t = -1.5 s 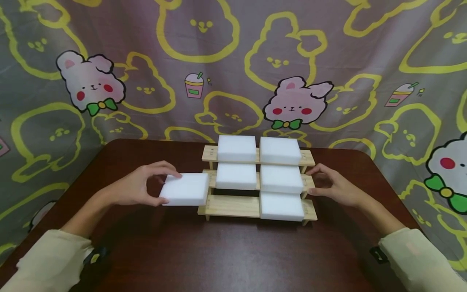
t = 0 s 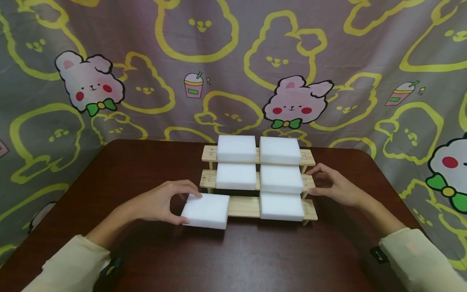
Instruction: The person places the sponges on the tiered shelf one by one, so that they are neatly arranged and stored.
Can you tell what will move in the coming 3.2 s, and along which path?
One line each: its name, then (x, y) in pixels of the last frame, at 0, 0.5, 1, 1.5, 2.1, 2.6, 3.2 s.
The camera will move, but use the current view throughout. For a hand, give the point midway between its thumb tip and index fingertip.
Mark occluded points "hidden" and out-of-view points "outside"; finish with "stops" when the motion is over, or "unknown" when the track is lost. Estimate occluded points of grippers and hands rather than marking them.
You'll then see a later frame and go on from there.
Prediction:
white rectangular sponge: (206, 210) (212, 209) (213, 209) (214, 208) (222, 205) (226, 204) (233, 203)
left hand: (196, 211) (203, 211) (202, 213) (203, 212) (208, 209) (212, 208) (219, 206)

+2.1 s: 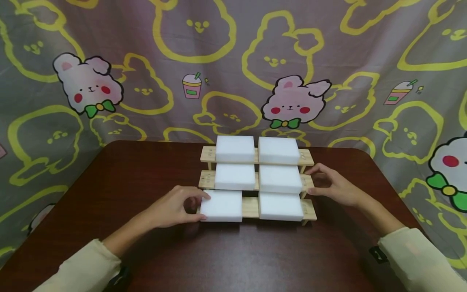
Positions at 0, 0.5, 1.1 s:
white rectangular sponge: (221, 205) (225, 204) (232, 204)
left hand: (207, 209) (211, 209) (218, 207)

